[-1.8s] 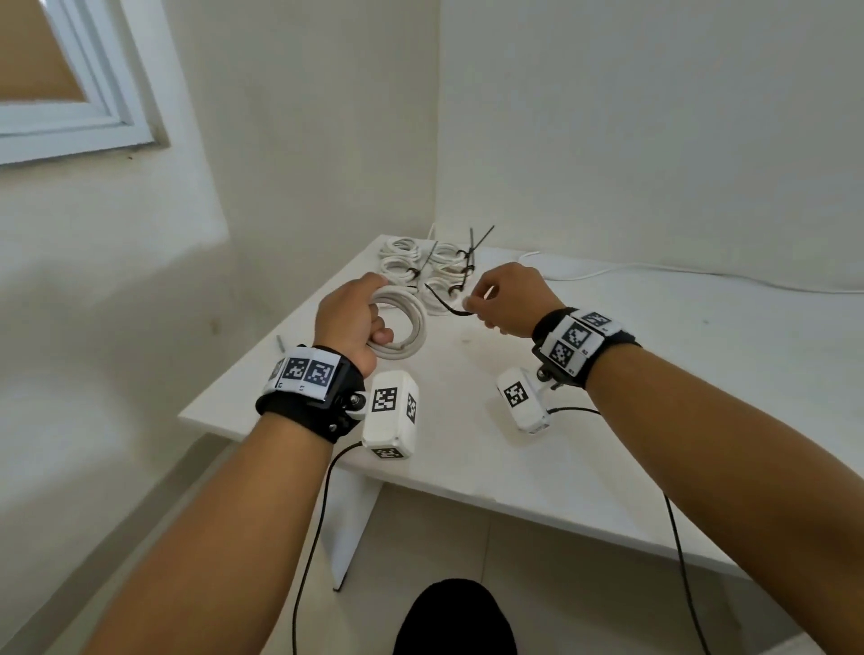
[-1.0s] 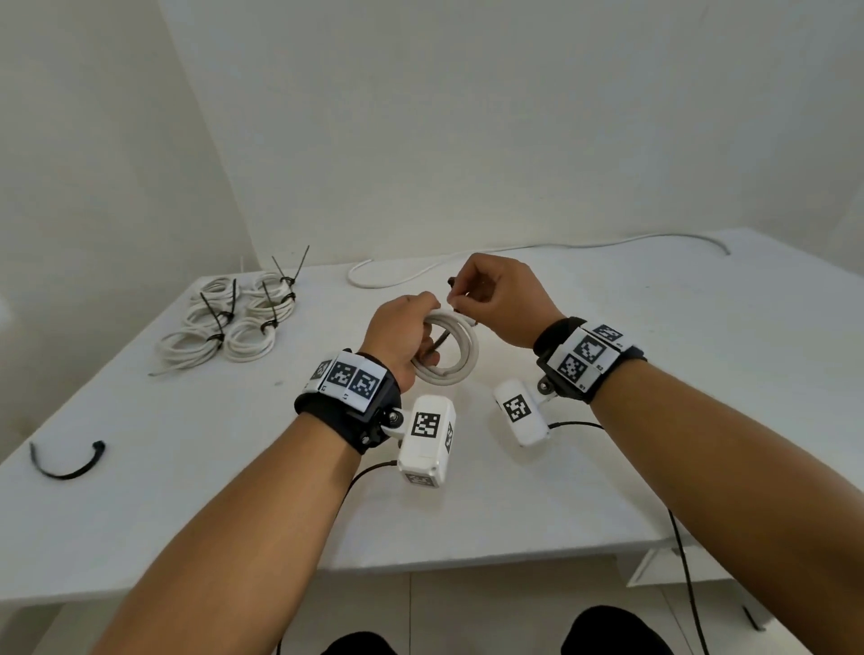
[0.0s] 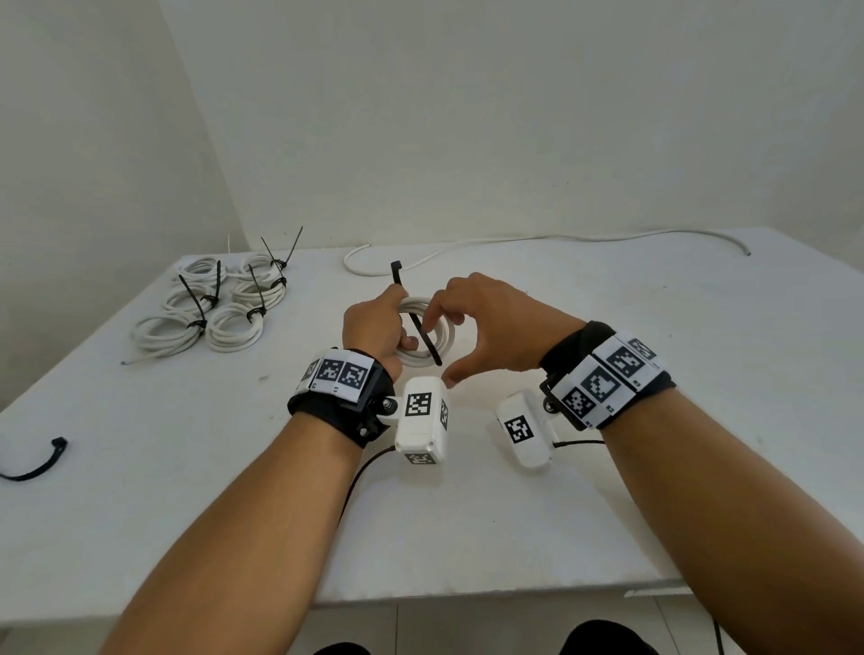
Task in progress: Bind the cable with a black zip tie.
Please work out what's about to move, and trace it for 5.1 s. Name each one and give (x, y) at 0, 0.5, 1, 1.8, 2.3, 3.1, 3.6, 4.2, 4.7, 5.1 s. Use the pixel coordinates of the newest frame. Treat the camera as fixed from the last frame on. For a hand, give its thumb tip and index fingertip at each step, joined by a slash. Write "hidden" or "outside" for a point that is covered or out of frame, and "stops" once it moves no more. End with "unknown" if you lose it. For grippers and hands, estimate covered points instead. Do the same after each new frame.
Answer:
coiled white cable: (424, 331) (425, 350) (435, 356) (428, 350) (428, 351) (437, 351) (442, 364) (445, 362) (459, 355) (463, 348)
black zip tie: (416, 319) (422, 311) (437, 320) (434, 323) (438, 323) (466, 329) (458, 331) (455, 317) (466, 310) (469, 300)
left hand: (404, 297)/(406, 311) (416, 308)/(419, 317) (435, 304)/(431, 319) (421, 303)/(417, 310) (423, 302)/(420, 311) (453, 308)/(450, 316) (458, 309)/(455, 317) (452, 308)/(453, 317) (451, 303)/(472, 315) (469, 316)/(475, 312)
right hand: (438, 382)/(427, 332) (443, 279)/(442, 285) (445, 281)/(443, 287) (437, 296)/(429, 289) (443, 293)/(434, 291) (456, 292)/(463, 302) (466, 293)/(465, 315) (460, 280)/(457, 301) (488, 267)/(487, 280) (468, 271)/(460, 301)

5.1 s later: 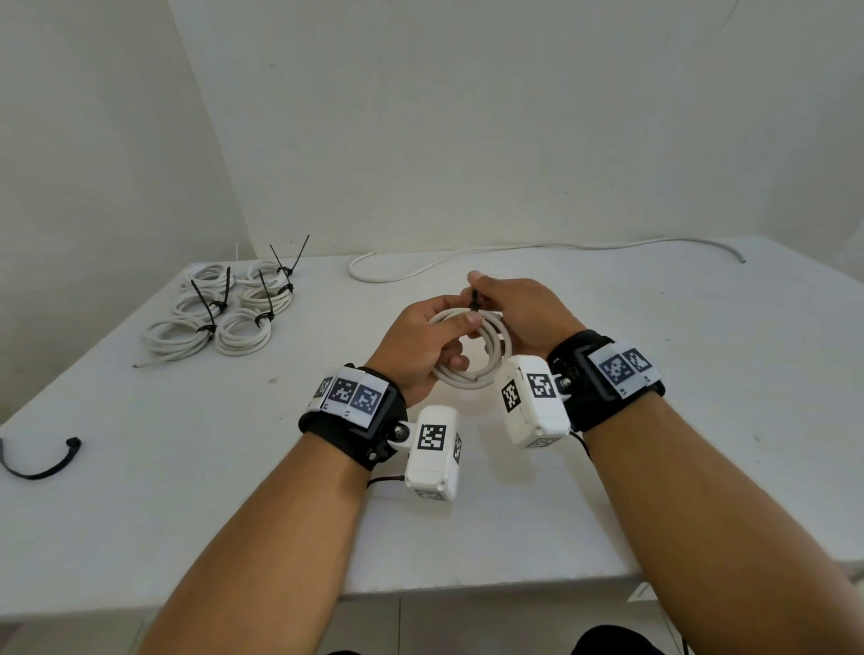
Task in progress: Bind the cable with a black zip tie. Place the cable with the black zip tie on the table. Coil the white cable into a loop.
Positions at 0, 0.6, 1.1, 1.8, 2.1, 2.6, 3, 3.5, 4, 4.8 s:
coiled white cable: (470, 348) (442, 343) (172, 302) (179, 362) (173, 367) (163, 375) (155, 382) stops
black zip tie: (475, 303) (455, 303) (202, 274) (193, 360) hidden hidden hidden (193, 362) stops
long white cable: (547, 244) (547, 244) (547, 244) (547, 244) (547, 244) (547, 244) (547, 244) (539, 247) (550, 274) (568, 284)
left hand: (475, 318)/(481, 315) (454, 315)/(451, 318) (215, 324)/(222, 312) (181, 385)/(175, 377) (272, 319)/(258, 323) (371, 272)/(382, 261) (376, 281)/(376, 285) (433, 244)/(441, 257) (431, 276)/(448, 293) (438, 228)/(463, 238)
right hand: (473, 276)/(465, 304) (447, 272)/(437, 303) (426, 381)/(460, 329) (432, 384)/(462, 331) (446, 358)/(507, 308) (458, 359)/(516, 310) (464, 363)/(517, 310) (460, 360)/(516, 309) (456, 270)/(450, 255) (462, 284)/(473, 315)

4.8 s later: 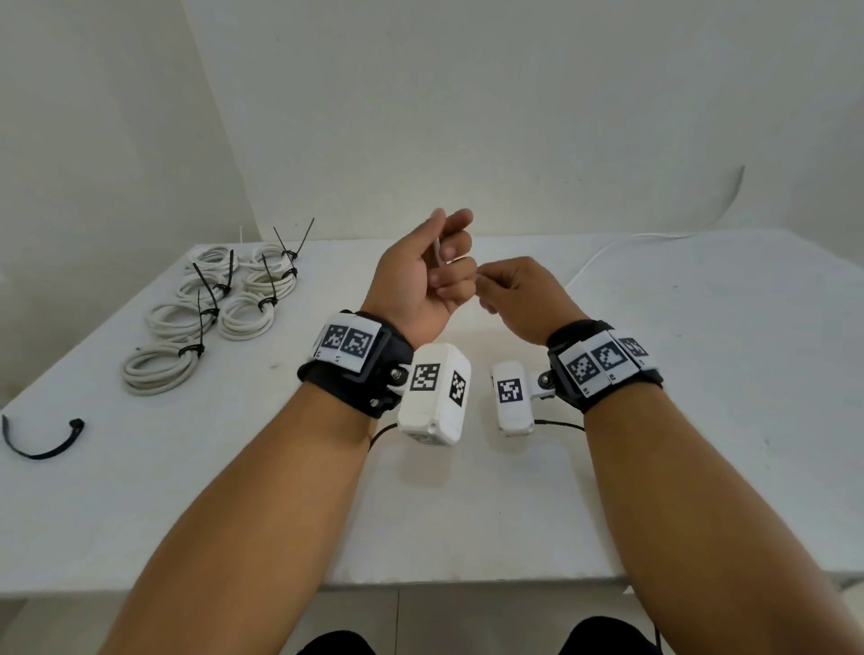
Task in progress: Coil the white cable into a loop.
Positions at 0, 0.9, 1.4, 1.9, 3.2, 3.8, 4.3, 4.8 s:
long white cable: (578, 275) (481, 294) (478, 281) (432, 262) (465, 283) (408, 246) (403, 251) (458, 305)
left hand: (444, 216)/(470, 227) (456, 277)/(448, 317) (470, 263)/(459, 313) (421, 228)/(429, 257) (461, 263)/(446, 308) (393, 226)/(406, 250) (414, 258)/(418, 280) (452, 295)/(450, 328)
right hand: (468, 275)/(478, 307) (469, 296)/(466, 305) (484, 265)/(484, 266) (456, 299)/(449, 323) (476, 269)/(482, 267) (445, 282)/(443, 318) (433, 334)/(428, 341) (455, 309)/(468, 306)

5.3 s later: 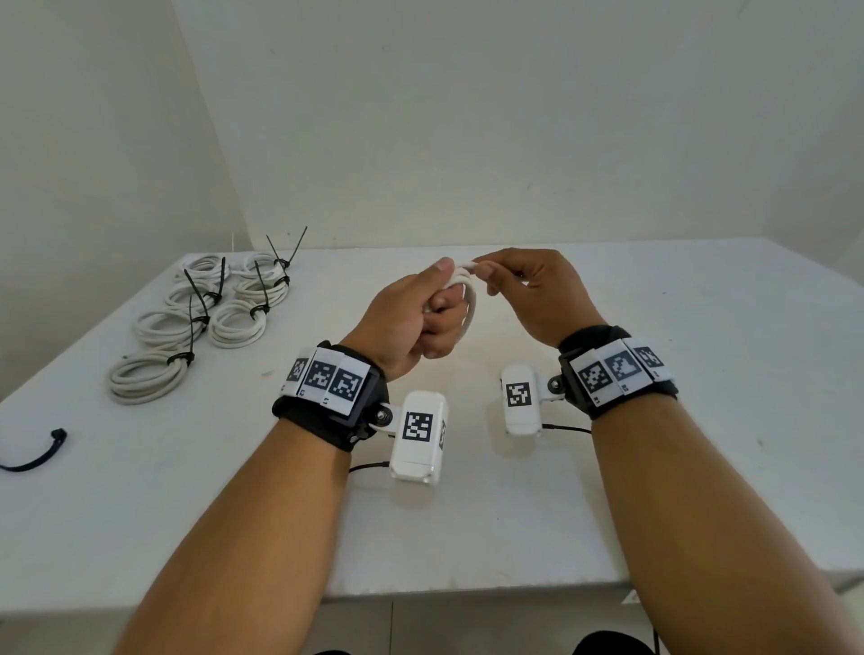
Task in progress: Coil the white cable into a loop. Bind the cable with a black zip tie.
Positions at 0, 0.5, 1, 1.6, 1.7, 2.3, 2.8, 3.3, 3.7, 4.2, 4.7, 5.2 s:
long white cable: (462, 294) (384, 259) (394, 258) (441, 316) (443, 314) (438, 295) (430, 292) (425, 294) (403, 305) (169, 335) outside outside
black zip tie: (34, 463) (34, 463) (34, 463) (34, 463) (34, 463) (34, 463) (34, 463) (34, 463) (34, 463) (34, 463) (14, 445) (83, 417)
left hand: (448, 259)/(433, 304) (352, 208)/(377, 231) (424, 259)/(418, 291) (452, 284)/(442, 335) (462, 280)/(430, 328) (417, 251)/(404, 299) (414, 234)/(419, 304) (390, 232)/(414, 284) (393, 239)/(400, 267) (148, 276)/(144, 303) outside outside
right hand: (479, 264)/(467, 272) (449, 296)/(438, 304) (433, 331)/(421, 337) (455, 312)/(460, 312) (463, 300)/(464, 299) (455, 269)/(428, 257) (444, 278)/(424, 268) (438, 272)/(423, 262) (409, 281)/(389, 256) (175, 326)/(187, 338) outside/(20, 443) (84, 398)/(112, 420)

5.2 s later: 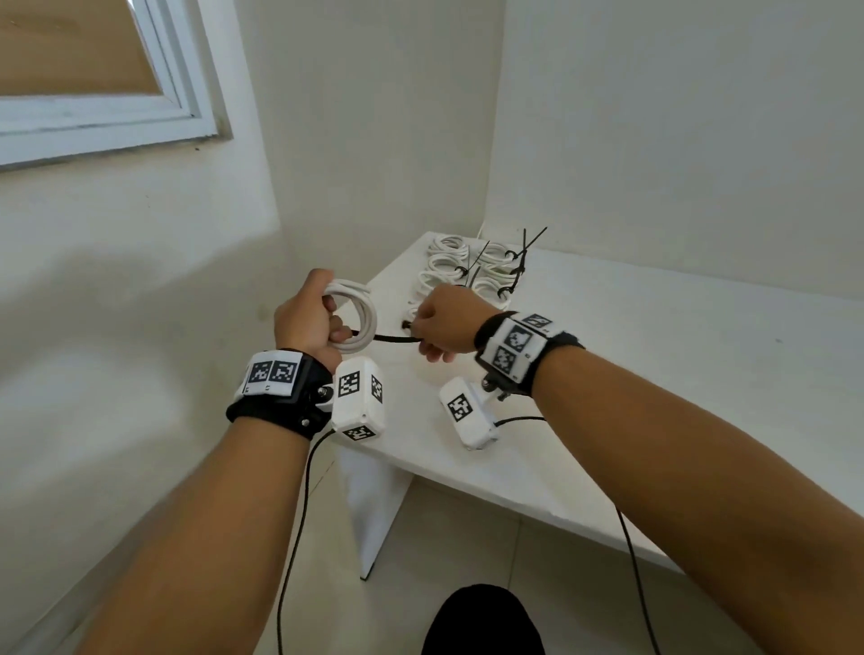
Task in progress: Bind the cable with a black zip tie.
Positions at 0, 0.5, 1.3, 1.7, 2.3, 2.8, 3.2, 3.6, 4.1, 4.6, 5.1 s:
long white cable: (350, 315) (615, 320) (746, 371) (731, 357) (726, 346) (713, 345) (726, 365) (737, 366) (714, 353) (724, 360) (729, 364)
black zip tie: (387, 338) (654, 319) (725, 353) (714, 335) (709, 330) (707, 317) (735, 336) (748, 354) (731, 343) (733, 353) (736, 350)
left hand: (334, 280)/(326, 298) (616, 272)/(606, 291) (748, 322)/(742, 348) (734, 313)/(720, 330) (719, 308)/(718, 328) (711, 303)/(723, 316) (742, 319)/(744, 339) (772, 320)/(771, 331) (727, 311)/(723, 323) (736, 320)/(739, 329) (749, 320)/(746, 332)
right hand: (417, 324)/(425, 345) (681, 302)/(680, 305) (759, 321)/(759, 320) (783, 296)/(790, 305) (726, 353)/(734, 368) (775, 318)/(783, 338) (775, 310)/(773, 292) (784, 321)/(780, 323) (797, 304)/(802, 293) (769, 321)/(759, 320) (771, 315)/(777, 325)

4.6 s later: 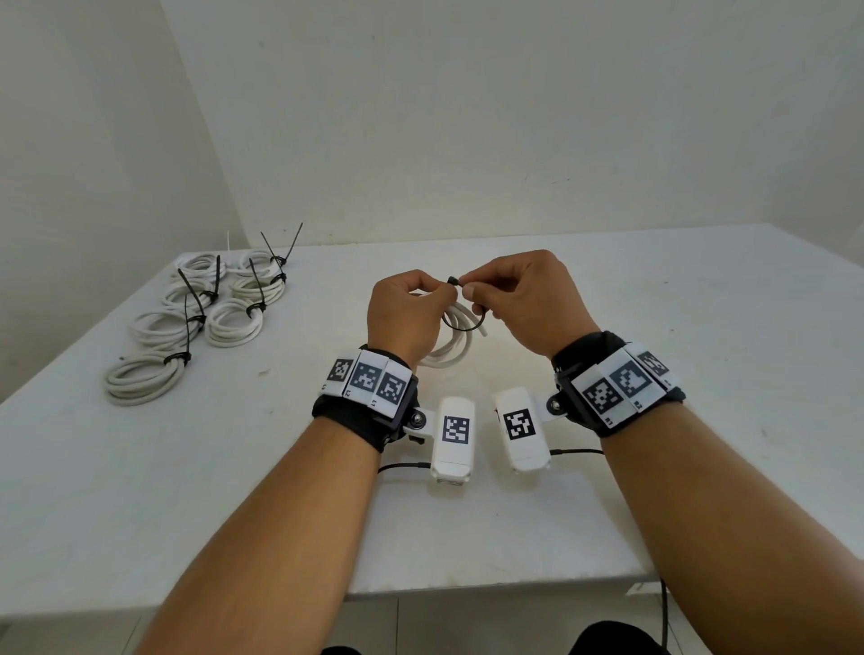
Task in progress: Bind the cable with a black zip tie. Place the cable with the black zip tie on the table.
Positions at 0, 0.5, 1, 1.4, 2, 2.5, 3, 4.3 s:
long white cable: (448, 334) (452, 337) (453, 337) (470, 349) (474, 343) (479, 338) (424, 335) (251, 352)
black zip tie: (466, 320) (466, 317) (467, 315) (485, 316) (484, 299) (495, 293) (439, 294) (267, 345)
left hand: (449, 290)/(450, 300) (457, 288)/(456, 301) (464, 294)/(461, 304) (481, 307)/(482, 316) (470, 286)/(487, 296) (489, 313)/(483, 310) (442, 312)/(436, 306) (247, 368)/(250, 354)
right hand: (470, 285)/(461, 286) (465, 280)/(478, 287) (473, 294)/(477, 298) (488, 271)/(493, 285) (500, 248)/(498, 272) (503, 253)/(496, 280) (447, 278)/(447, 304) (435, 385)/(473, 320)

